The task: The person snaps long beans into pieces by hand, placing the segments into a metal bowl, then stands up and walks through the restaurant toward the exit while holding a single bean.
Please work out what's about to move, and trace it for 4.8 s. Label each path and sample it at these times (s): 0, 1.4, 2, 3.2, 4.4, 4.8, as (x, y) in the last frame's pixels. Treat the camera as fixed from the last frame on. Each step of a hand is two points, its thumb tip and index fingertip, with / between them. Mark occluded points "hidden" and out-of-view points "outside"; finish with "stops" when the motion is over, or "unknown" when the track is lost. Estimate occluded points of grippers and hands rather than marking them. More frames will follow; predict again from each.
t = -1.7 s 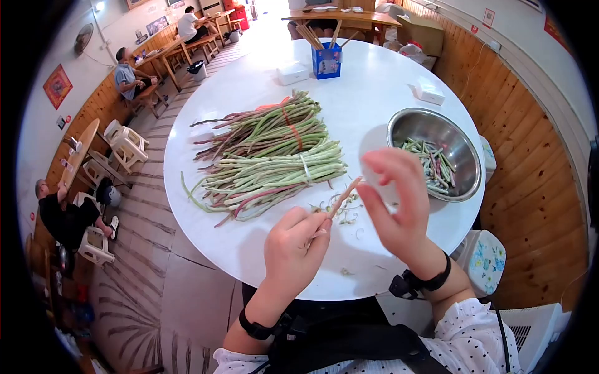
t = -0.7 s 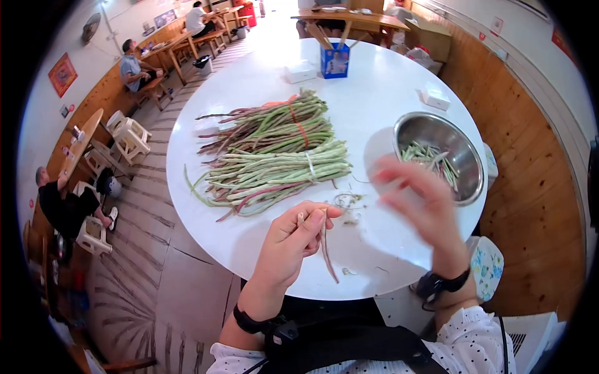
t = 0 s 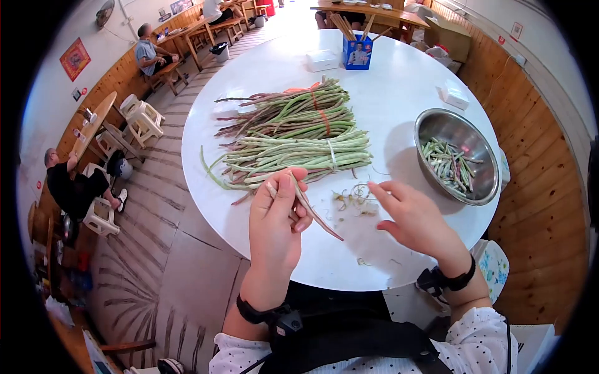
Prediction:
green long bean: hidden hidden hidden (375, 218) (296, 220) (376, 195)
left hand: (282, 173)/(298, 173) (291, 178)/(301, 178) (314, 173)/(316, 162) (373, 199)/(373, 190) (367, 201)/(375, 192) (366, 197)/(370, 190)
right hand: (380, 215)/(375, 190) (379, 211)/(381, 182) (466, 168)/(475, 147) (376, 209)/(369, 164) (381, 199)/(373, 201) (383, 199)/(375, 200)

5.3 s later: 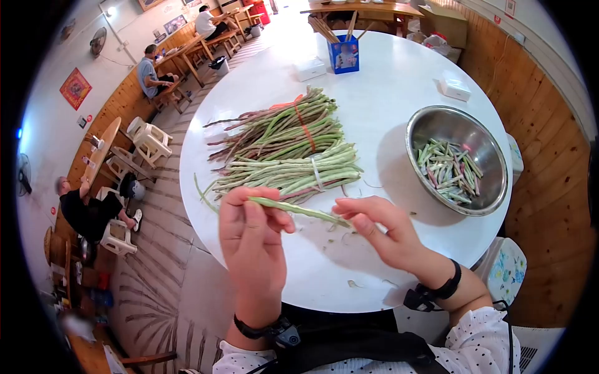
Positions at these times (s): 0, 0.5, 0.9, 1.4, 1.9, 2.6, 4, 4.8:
green long bean: (299, 210) (347, 217) (360, 200) (351, 220) (315, 211) (328, 194) (360, 202) (350, 180)
left hand: (247, 202)/(255, 191) (340, 219)/(344, 204) (273, 184)/(279, 172) (330, 200)/(336, 200) (286, 191)/(297, 189) (332, 214)/(339, 212) (352, 216)/(361, 220) (350, 193)/(359, 194)
right hand: (351, 223)/(342, 203) (357, 222)/(352, 210) (366, 207)/(353, 198) (365, 198)/(344, 217) (351, 232)/(342, 242) (358, 232)/(348, 224) (364, 212)/(361, 210) (390, 183)/(388, 182)

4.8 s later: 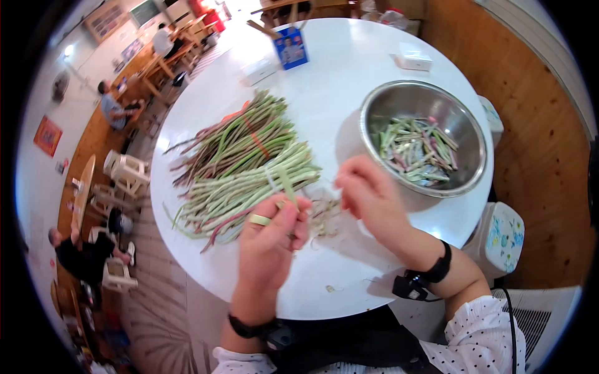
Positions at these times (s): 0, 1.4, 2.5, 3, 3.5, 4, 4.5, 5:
green long bean: hidden hidden (297, 227) (237, 309) (278, 225) (306, 279) (283, 292) (288, 295)
left hand: (290, 206)/(303, 204) (240, 190)/(237, 182) (294, 237)/(295, 222) (302, 244)/(299, 234) (278, 234)/(276, 221) (313, 244)/(317, 240) (277, 231)/(291, 233) (271, 236)/(283, 225)
right hand: (340, 182)/(339, 182) (317, 224)/(308, 220) (315, 227)/(305, 214) (311, 238)/(307, 233) (308, 236)/(306, 229) (311, 222)/(307, 223) (313, 221)/(308, 217) (301, 247)/(289, 226)

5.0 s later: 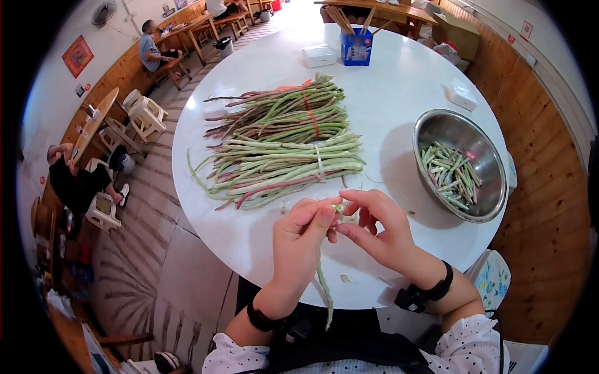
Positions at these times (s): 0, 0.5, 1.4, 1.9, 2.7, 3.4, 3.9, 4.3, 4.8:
green long bean: (321, 271) (324, 260) (317, 243) (362, 202) (358, 220) (354, 205) (373, 193) (404, 189) (385, 201)
left hand: (325, 207)/(336, 201) (329, 207)/(339, 202) (270, 182)/(279, 173) (345, 203)/(355, 185) (343, 221)/(360, 220) (321, 197)/(337, 196) (357, 185)/(363, 191) (356, 196)/(353, 204) (381, 218)/(376, 212)
right hand: (347, 226)/(344, 203) (452, 159)/(460, 141) (374, 198)/(369, 168) (371, 211)/(372, 196) (361, 226)/(359, 210) (364, 217)/(358, 199) (377, 203)/(367, 186) (420, 159)/(409, 149) (395, 168)/(381, 154)

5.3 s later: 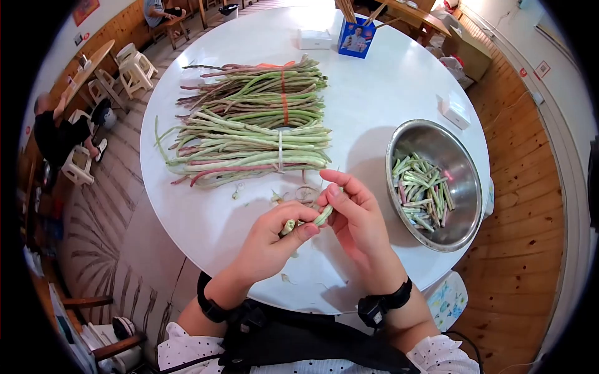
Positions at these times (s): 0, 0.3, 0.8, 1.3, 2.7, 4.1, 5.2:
green long bean: (322, 217) (287, 223) (231, 240) (210, 228) (186, 240) (299, 218) (321, 206)
left hand: (316, 230)/(320, 221) (284, 236)/(290, 227) (228, 246)/(229, 241) (199, 187)/(220, 189) (158, 193)/(174, 190) (285, 222)/(295, 211) (311, 202)/(316, 195)
right hand: (334, 188)/(323, 175) (296, 224)/(293, 211) (246, 242)/(232, 234) (443, 163)/(435, 150) (256, 305)/(248, 295) (317, 216)/(310, 205) (326, 217)/(330, 203)

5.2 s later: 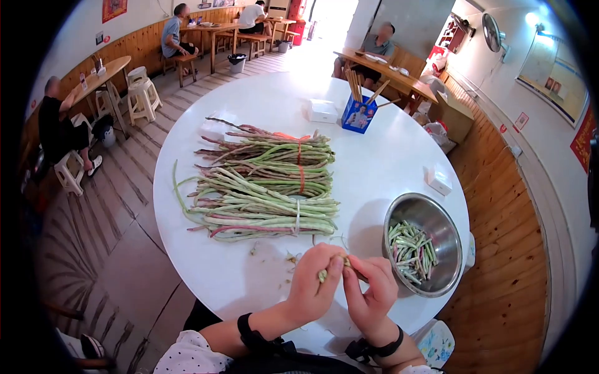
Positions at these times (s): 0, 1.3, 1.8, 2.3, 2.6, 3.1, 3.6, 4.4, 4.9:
green long bean: (345, 263) (360, 259) hidden hidden hidden hidden hidden hidden hidden
green long bean: hidden hidden hidden hidden hidden hidden (297, 239) (293, 311) (338, 270)
left hand: (339, 260)/(341, 255) (340, 258)/(332, 259) (335, 254)/(340, 236) (342, 264)/(343, 245) (327, 266)/(333, 256) (275, 226)/(275, 221) (263, 253)/(265, 251) (324, 273)/(333, 265) (329, 271)/(336, 262)
right hand: (347, 271)/(353, 261) (342, 261)/(347, 258) (320, 276)/(326, 267) (425, 230)/(446, 219) (387, 251)/(397, 237) (358, 262)/(363, 251) (348, 262)/(353, 233) (345, 271)/(344, 255) (344, 274)/(341, 264)

